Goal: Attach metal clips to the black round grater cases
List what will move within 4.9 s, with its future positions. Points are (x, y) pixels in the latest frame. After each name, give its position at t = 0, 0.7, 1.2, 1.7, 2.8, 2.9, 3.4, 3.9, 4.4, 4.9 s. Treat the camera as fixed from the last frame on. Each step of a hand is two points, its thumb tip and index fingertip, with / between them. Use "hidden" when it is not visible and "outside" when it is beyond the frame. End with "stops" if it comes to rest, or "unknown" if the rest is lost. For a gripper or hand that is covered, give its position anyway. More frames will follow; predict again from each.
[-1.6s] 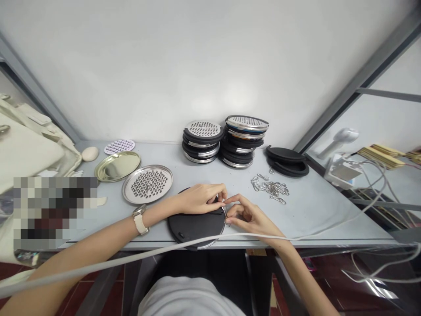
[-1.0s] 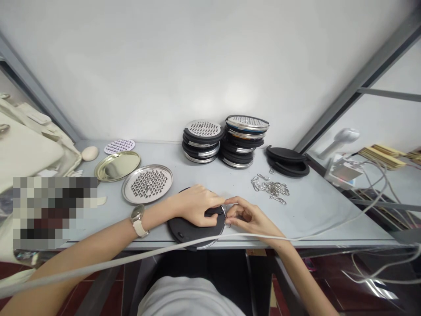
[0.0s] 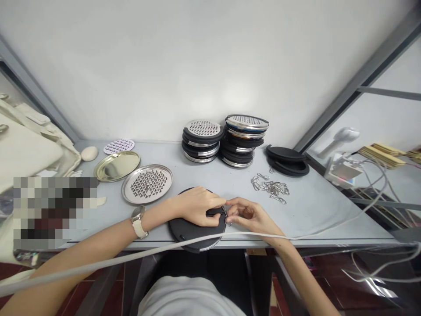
left hand: (218, 216)/(215, 213) (218, 216)/(215, 213) (218, 216)/(216, 213) (218, 216)/(215, 213) (218, 216)/(217, 214) (218, 216)/(217, 214) (218, 216)/(215, 213) (222, 212)/(214, 212) (226, 206)/(224, 209) (227, 204)/(225, 203)
right hand: (227, 219)/(224, 206) (226, 219)/(224, 204) (227, 220)/(223, 205) (227, 216)/(224, 204) (227, 215)/(226, 213) (228, 213)/(228, 215) (228, 216)/(232, 217) (233, 210)/(235, 208) (231, 213)/(229, 209) (228, 219)/(228, 210)

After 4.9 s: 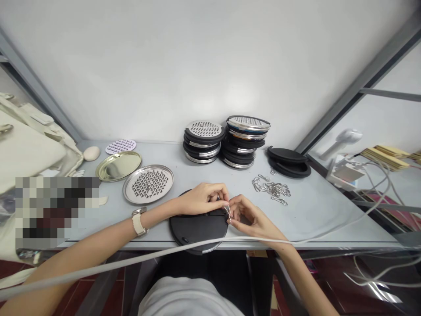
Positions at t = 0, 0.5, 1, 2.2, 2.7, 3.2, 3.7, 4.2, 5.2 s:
left hand: (228, 205)/(226, 204) (228, 207)/(226, 200) (230, 207)/(224, 197) (230, 211)/(226, 199) (229, 210)/(226, 201) (223, 214)/(222, 206) (220, 218)/(221, 211) (220, 218)/(224, 214) (220, 218)/(226, 215)

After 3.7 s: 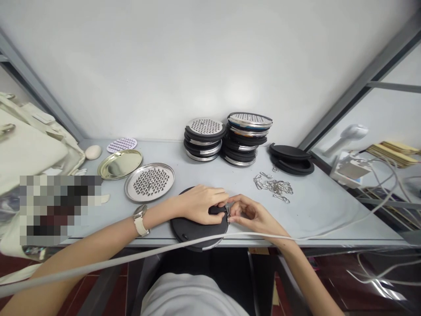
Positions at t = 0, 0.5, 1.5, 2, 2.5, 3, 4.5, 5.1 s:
right hand: (229, 219)/(226, 204) (229, 219)/(229, 209) (229, 219)/(228, 209) (228, 220)/(227, 208) (229, 220)/(228, 209) (229, 219)/(229, 210) (230, 218)/(228, 203) (239, 215)/(237, 201)

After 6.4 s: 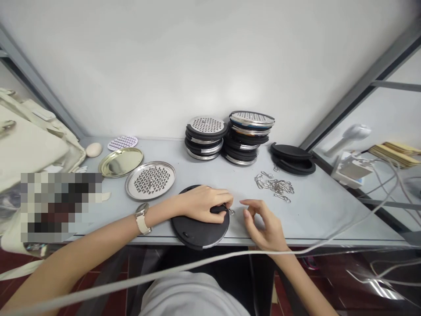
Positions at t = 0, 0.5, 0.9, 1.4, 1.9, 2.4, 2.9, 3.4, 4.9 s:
right hand: (243, 209)/(240, 201) (233, 217)/(240, 221) (236, 210)/(242, 216) (231, 212)/(237, 218) (232, 210)/(237, 220) (232, 209)/(236, 217) (231, 205)/(233, 215) (230, 204)/(228, 212) (230, 205)/(229, 217)

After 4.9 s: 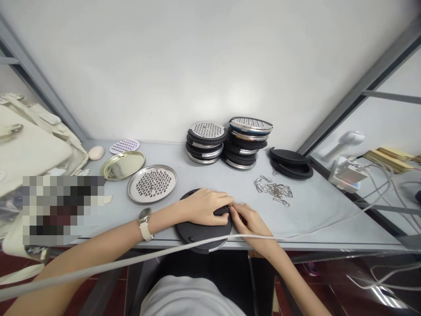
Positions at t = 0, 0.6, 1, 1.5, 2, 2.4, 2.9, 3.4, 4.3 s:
right hand: (230, 209)/(230, 220) (231, 211)/(233, 221) (231, 211)/(233, 222) (230, 209)/(231, 220) (230, 211)/(234, 222) (231, 212)/(235, 222) (231, 212)/(235, 223) (233, 213)/(238, 224) (231, 213)/(238, 226)

